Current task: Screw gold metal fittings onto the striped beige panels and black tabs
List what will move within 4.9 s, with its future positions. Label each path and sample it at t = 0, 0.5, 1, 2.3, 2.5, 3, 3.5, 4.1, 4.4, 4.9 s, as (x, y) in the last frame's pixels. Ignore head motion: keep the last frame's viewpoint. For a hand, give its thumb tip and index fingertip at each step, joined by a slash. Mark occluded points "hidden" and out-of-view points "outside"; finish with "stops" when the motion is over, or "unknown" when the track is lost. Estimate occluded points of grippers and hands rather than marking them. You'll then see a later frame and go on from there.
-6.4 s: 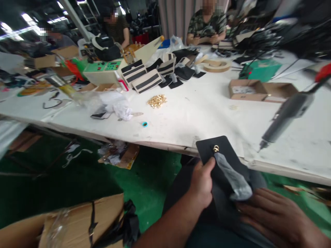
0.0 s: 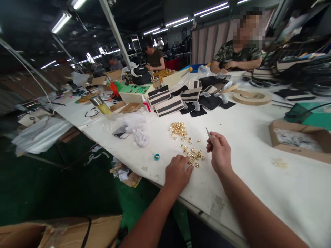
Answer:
small silver screwdriver: (209, 136) (190, 148) (162, 155) (171, 151) (176, 156) (181, 155) (181, 158) stops
small gold metal fitting: hidden hidden (167, 181) (164, 164) (169, 163) (174, 162) (170, 164) stops
left hand: (190, 167)/(190, 160) (183, 171)/(182, 170) (165, 177)/(170, 175) (163, 162)/(161, 164) (168, 162)/(167, 165) (175, 163)/(174, 160) (171, 164)/(169, 162) (172, 166)/(171, 164) stops
right hand: (211, 137)/(209, 136) (189, 147)/(187, 145) (158, 156)/(159, 155) (167, 154)/(169, 148) (171, 163)/(174, 154) (176, 162)/(179, 153) (181, 157)/(180, 156) (179, 158)/(179, 160) stops

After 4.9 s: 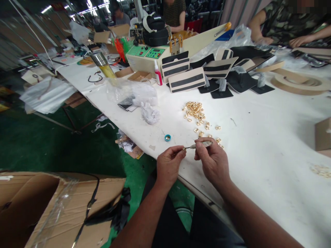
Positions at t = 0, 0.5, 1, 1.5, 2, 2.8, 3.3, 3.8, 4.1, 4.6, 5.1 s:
small silver screwdriver: (198, 145) (200, 143) (234, 131) (236, 127) (222, 126) (174, 132) (178, 131) (187, 137) (187, 143) stops
small gold metal fitting: (184, 148) (187, 151) (186, 152) (185, 154) stops
left hand: (185, 151)/(183, 148) (187, 152)/(188, 151) (186, 156)/(188, 156) (208, 147)/(209, 146) unknown
right hand: (198, 143)/(196, 145) (199, 140)/(199, 150) (240, 125)/(233, 130) (241, 120)/(233, 131) (226, 122)/(218, 133) (170, 133)/(170, 133) (176, 130)/(176, 131) (187, 132)/(187, 137) (187, 138)/(187, 144) stops

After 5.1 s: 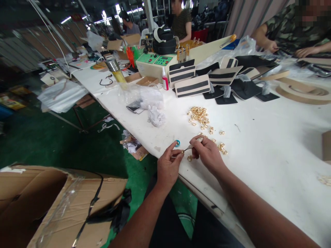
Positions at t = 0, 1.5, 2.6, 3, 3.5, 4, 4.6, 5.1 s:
small silver screwdriver: (192, 145) (214, 134) (204, 152) (204, 152) (220, 142) (232, 135) (231, 132) (185, 139)
left hand: (182, 154)/(177, 142) (201, 158)/(198, 155) (191, 159)/(187, 154) (191, 159)/(187, 156) (193, 161)/(191, 158) (207, 155)/(208, 150) (214, 148)/(212, 150) (166, 142)/(168, 144)
right hand: (191, 140)/(192, 146) (217, 129)/(215, 134) (204, 148)/(202, 152) (202, 146)/(205, 158) (222, 136)/(217, 142) (238, 129)/(231, 135) (236, 129)/(231, 132) (182, 137)/(184, 140)

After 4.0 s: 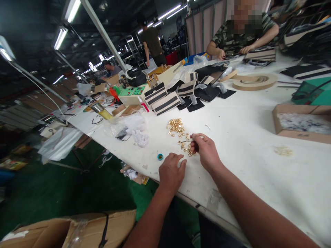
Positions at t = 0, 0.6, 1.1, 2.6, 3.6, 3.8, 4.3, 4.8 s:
small silver screwdriver: (191, 140) (191, 137) (162, 153) (160, 151) (162, 151) (163, 151) (180, 130) (185, 126)
small gold metal fitting: hidden hidden hidden (155, 161) (157, 161) (158, 161) (166, 165) hidden
left hand: (183, 161)/(184, 157) (189, 153)/(189, 155) (146, 160)/(151, 161) (154, 162)/(156, 160) (156, 162)/(158, 160) (157, 163)/(159, 161) (169, 163)/(170, 159) (182, 148)/(184, 150)
right hand: (192, 134)/(192, 139) (191, 135)/(193, 137) (158, 152)/(163, 154) (158, 149)/(162, 151) (158, 150)/(163, 152) (159, 148)/(165, 151) (176, 127)/(180, 131) (181, 122)/(185, 125)

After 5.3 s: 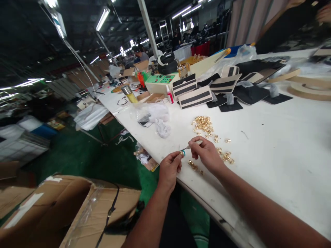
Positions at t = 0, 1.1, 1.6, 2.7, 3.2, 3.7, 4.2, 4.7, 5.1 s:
small silver screwdriver: (191, 145) (190, 148) (195, 144) (215, 127) (190, 148) stops
left hand: (182, 154)/(182, 153) (181, 155)/(181, 153) (185, 156)/(185, 155) (203, 141)/(203, 142) (178, 155)/(176, 156) (180, 156)/(179, 156) stops
right hand: (190, 141)/(192, 146) (186, 145)/(190, 149) (193, 141)/(194, 143) (215, 124)/(215, 126) (186, 149)/(187, 149) (188, 145)/(189, 147) (186, 145)/(189, 149) stops

